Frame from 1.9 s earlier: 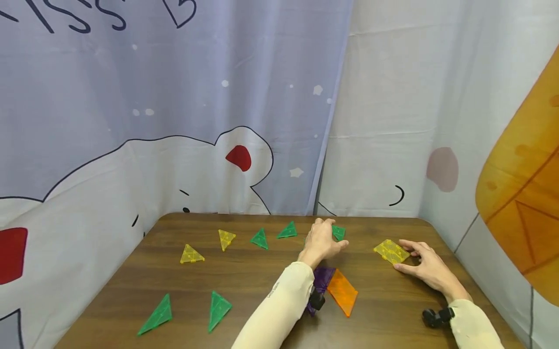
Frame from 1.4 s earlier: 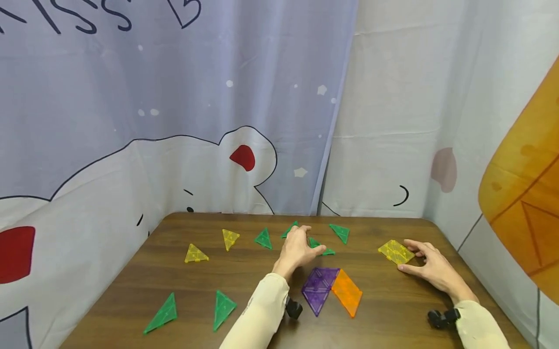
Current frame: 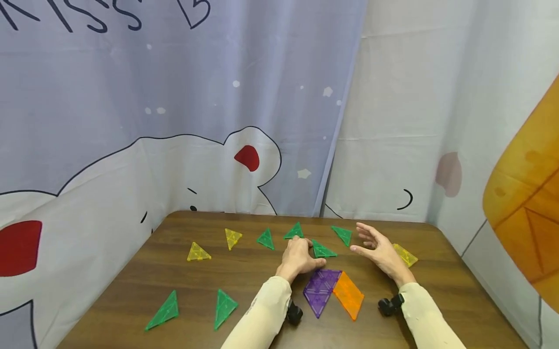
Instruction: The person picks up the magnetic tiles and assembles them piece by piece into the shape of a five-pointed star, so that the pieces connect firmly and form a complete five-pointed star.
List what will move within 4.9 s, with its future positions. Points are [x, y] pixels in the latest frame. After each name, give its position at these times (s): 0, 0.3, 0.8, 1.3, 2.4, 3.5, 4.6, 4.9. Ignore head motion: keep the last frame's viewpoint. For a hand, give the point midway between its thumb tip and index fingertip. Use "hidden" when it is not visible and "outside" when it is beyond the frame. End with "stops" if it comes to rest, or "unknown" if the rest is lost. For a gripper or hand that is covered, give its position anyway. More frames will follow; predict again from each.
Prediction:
green triangle tile: [322, 251] [322, 251] [322, 251] [323, 250] [333, 247] [336, 246] stops
green triangle tile: [344, 234] [344, 234] [343, 233] [348, 238] [348, 243] stops
left hand: [315, 251] [315, 250] [315, 250] [315, 248] [325, 246] [328, 246] [319, 244] [306, 239]
right hand: [351, 234] [345, 235] [344, 239] [346, 243] [343, 246] [343, 246] [345, 236] [337, 232]

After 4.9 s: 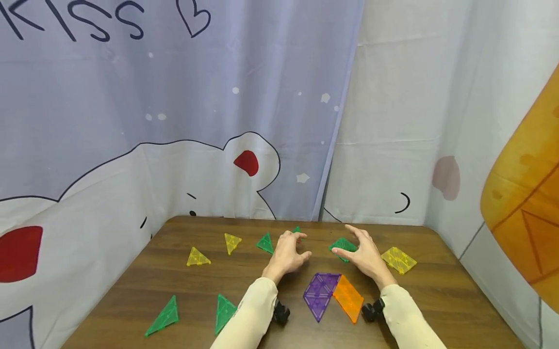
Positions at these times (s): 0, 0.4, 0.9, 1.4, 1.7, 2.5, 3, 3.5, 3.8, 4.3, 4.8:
green triangle tile: [266, 243] [266, 244] [267, 244] [267, 244] [268, 244] [279, 247] [282, 247] stops
green triangle tile: [296, 230] [296, 230] [296, 230] [292, 237] [292, 237] [291, 246] stops
left hand: [305, 243] [282, 241] [268, 243] [268, 247] [268, 249] [278, 251] [281, 252] [281, 253] [280, 247] [264, 238] [234, 241]
right hand: [336, 235] [317, 231] [294, 229] [286, 238] [288, 242] [290, 252] [290, 250] [290, 247] [289, 241] [278, 235] [256, 241]

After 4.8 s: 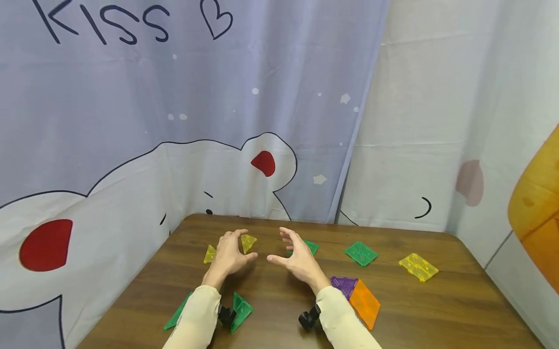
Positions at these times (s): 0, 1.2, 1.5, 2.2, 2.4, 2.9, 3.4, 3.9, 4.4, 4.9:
yellow triangle tile: [211, 255] [215, 255] [216, 255] [217, 255] [217, 255] [218, 255] [231, 258] [239, 258] stops
yellow triangle tile: [248, 241] [248, 241] [248, 241] [248, 241] [248, 241] [249, 246] [251, 252] stops
left hand: [250, 241] [219, 251] [219, 251] [221, 253] [221, 253] [221, 253] [236, 257] [241, 257] stops
right hand: [272, 241] [247, 255] [248, 256] [245, 257] [245, 257] [247, 256] stops

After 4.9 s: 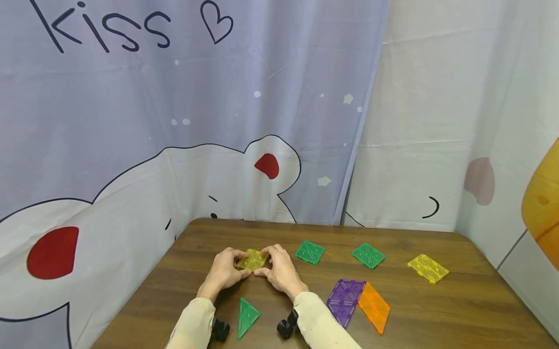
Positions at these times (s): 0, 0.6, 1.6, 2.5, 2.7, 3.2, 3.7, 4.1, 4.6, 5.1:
green triangle tile: hidden hidden [196, 315] [192, 316] [192, 315] [198, 315] [204, 314] [204, 311] [216, 314] [222, 313]
left hand: [247, 261] [242, 259] [227, 263] [198, 308] [201, 309] [208, 309] [206, 308] [197, 309] [219, 307] [225, 309]
right hand: [256, 260] [259, 256] [264, 267] [250, 295] [248, 299] [242, 311] [243, 312] [243, 308] [232, 311] [227, 312]

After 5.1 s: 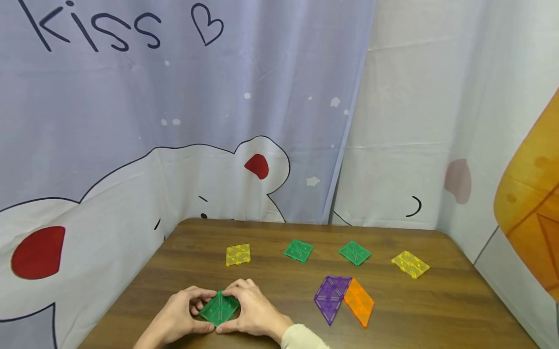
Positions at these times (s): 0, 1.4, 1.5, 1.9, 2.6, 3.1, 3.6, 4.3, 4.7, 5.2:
purple and orange tile assembly: [344, 298] [344, 298] [344, 298] [344, 298] [344, 298] [344, 298] [341, 297] [337, 296] [335, 296] [334, 292]
left hand: [215, 307] [245, 279] [253, 276] [282, 270] [305, 285] [316, 294] [320, 296] [320, 296] [318, 298] [320, 285]
right hand: [217, 309] [263, 272] [274, 267] [306, 259] [359, 280] [356, 300] [351, 298] [347, 301] [348, 300] [351, 291]

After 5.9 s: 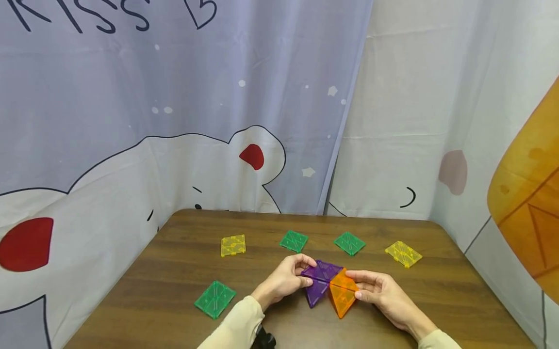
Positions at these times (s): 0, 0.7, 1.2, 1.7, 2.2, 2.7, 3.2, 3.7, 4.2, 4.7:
left hand: [310, 273] [313, 274] [319, 277] [324, 281] [320, 284] stops
right hand: [348, 280] [350, 278] [346, 278] [338, 283] [337, 286] [343, 275] [381, 250] [412, 243] [413, 245] [402, 256]

